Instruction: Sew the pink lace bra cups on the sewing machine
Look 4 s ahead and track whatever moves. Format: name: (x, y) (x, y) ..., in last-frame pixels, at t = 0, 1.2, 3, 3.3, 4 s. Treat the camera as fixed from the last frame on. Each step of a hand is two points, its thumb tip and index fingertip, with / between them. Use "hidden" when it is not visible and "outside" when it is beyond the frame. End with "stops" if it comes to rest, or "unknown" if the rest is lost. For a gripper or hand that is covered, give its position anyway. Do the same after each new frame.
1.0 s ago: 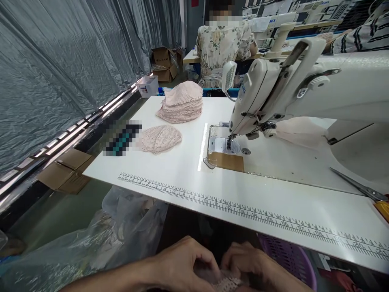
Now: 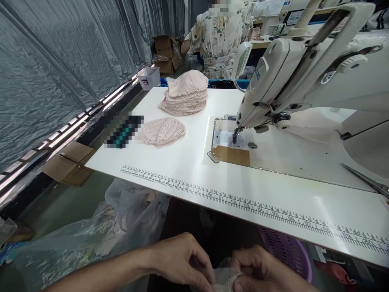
pink lace bra cup with sheer lining: (224, 281) (218, 281) (220, 274) (220, 280) (216, 279)
left hand: outside/(218, 291) outside/(217, 287) outside/(215, 280) outside/(217, 291) outside/(217, 286)
right hand: (229, 287)/(239, 291) (224, 289)/outside unknown

